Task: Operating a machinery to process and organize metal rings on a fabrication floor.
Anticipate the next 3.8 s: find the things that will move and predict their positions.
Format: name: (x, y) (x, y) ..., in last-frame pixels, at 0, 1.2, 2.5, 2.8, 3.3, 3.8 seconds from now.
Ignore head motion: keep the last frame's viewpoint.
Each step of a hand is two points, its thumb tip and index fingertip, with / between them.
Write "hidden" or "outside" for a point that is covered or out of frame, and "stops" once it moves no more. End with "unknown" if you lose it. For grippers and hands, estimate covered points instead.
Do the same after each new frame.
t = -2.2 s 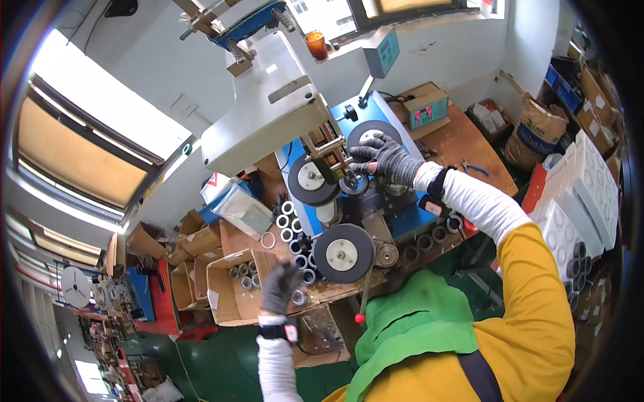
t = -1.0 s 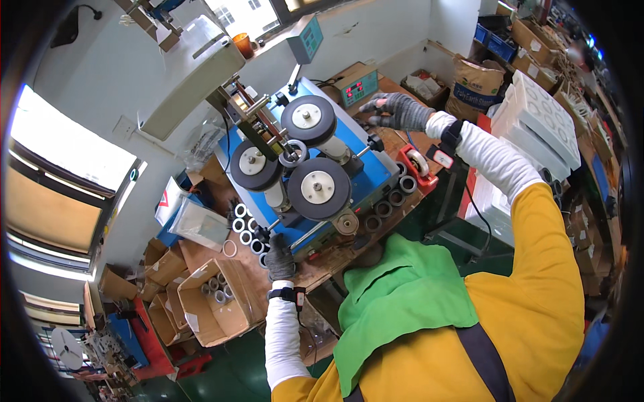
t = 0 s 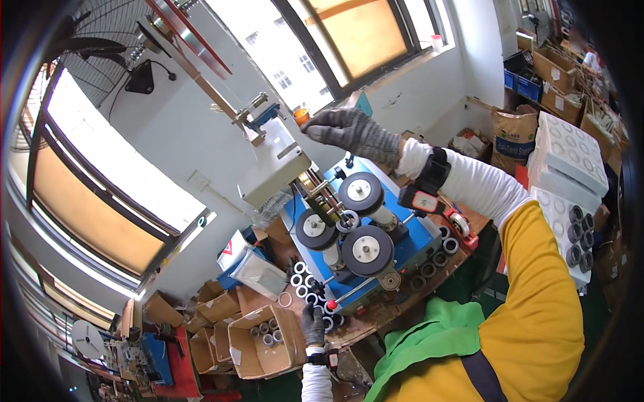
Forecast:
small black scissors: hidden (394, 279) (353, 250) (347, 245) (348, 245) hidden
left hand: (319, 307)/(314, 302) (391, 287)/(390, 279) (350, 241)/(346, 236) (343, 233)/(340, 228) (342, 232)/(338, 226) (438, 279)/(433, 270)
right hand: (315, 138)/(309, 134) (397, 287)/(398, 284) (415, 266)/(414, 265) (394, 231)/(392, 231) (343, 222)/(341, 221) (339, 208)/(337, 205)

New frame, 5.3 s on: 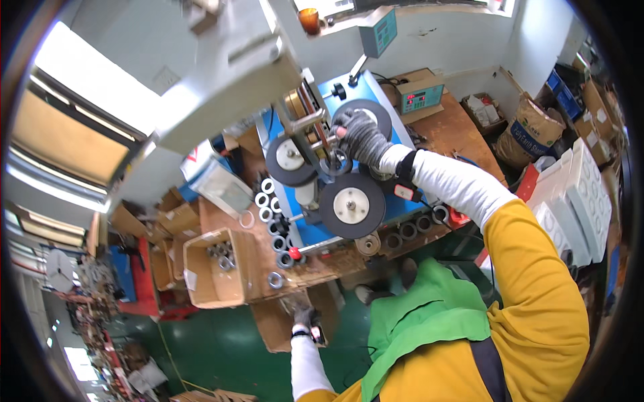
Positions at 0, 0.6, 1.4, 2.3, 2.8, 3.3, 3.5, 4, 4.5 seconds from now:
small black scissors: hidden (287, 351) (293, 334) (293, 323) (293, 324) (295, 324) (305, 317) (364, 267) (369, 274)
left hand: (317, 301)/(319, 302) (298, 347)/(304, 346) (302, 329)/(310, 328) (302, 318)/(309, 317) (307, 319)/(313, 318) (305, 335)/(309, 325) (292, 332)/(297, 327) (318, 304)/(324, 296) (293, 297)/(290, 294)
right hand: (351, 138)/(347, 129) (336, 146)/(325, 134) (338, 151)/(332, 137) (337, 148)/(334, 137) (335, 149)/(334, 140) (336, 149)/(332, 137) (347, 128)/(344, 123) (385, 274)/(373, 265) (357, 287)/(357, 293)

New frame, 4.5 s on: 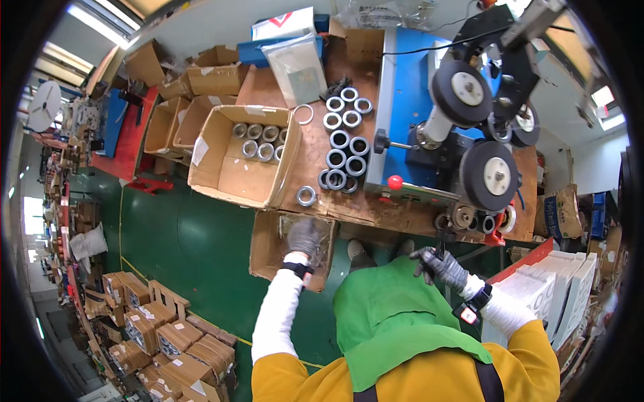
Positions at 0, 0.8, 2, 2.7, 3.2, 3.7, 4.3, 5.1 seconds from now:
tape-wrapped metal ring: (306, 196) (321, 232) (243, 324) (213, 287) (159, 303) (231, 294) (253, 295) (259, 314)
small black scissors: (441, 246) (412, 255) hidden (228, 272) (211, 249) hidden hidden (401, 215)
strip of clear tape: hidden hidden hidden hidden (184, 269) (276, 264) (276, 274) hidden
left hand: (316, 227)/(313, 222) (321, 229)/(320, 223) (245, 319)/(237, 291) (218, 289)/(218, 269) (158, 300)/(154, 282) (235, 288)/(233, 281) (256, 290)/(256, 283) (249, 309)/(251, 304)
right hand: (425, 254)/(413, 259) (408, 260)/(404, 259) (246, 307)/(241, 300) (222, 262)/(220, 265) (210, 249)/(212, 257) (283, 242)/(284, 249) (272, 282)/(278, 293) (389, 221)/(388, 218)

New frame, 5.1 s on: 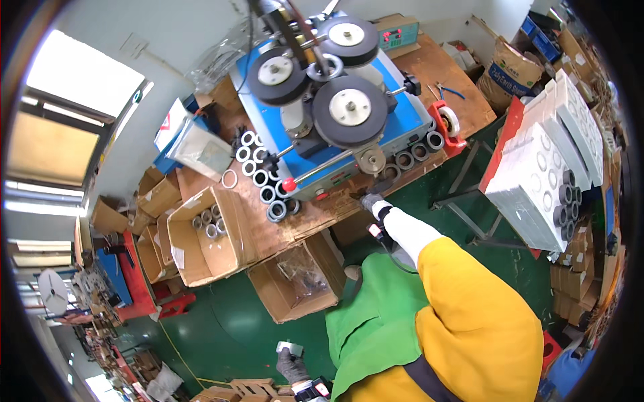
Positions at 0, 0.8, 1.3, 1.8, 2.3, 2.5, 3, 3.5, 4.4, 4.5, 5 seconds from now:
tape-wrapped metal ring: (290, 350) (332, 256) (332, 267) (340, 253) (340, 259) (338, 260) (348, 256) (348, 253) (353, 254) (354, 253) (368, 216)
small black scissors: (359, 193) (370, 183) (370, 183) (370, 183) (370, 183) (370, 183) (370, 183) (370, 183) (370, 183) (370, 183) hidden
left hand: (283, 350)/(285, 345) (334, 257)/(332, 253) (340, 270)/(332, 262) (343, 258)/(342, 246) (341, 257)/(337, 251) (340, 258)/(337, 253) (350, 258)/(345, 250) (351, 253)/(348, 246) (358, 255)/(351, 248) (358, 255)/(352, 248) (376, 225)/(371, 217)
right hand: (359, 204)/(358, 202) (450, 141)/(455, 135) (447, 139)/(451, 135) (456, 162)/(456, 162) (451, 150)/(453, 164) (452, 152)/(454, 162) (453, 158)/(451, 165) (451, 158)/(450, 161) (455, 177)/(454, 178) (444, 187)/(443, 188) (399, 222)/(399, 215)

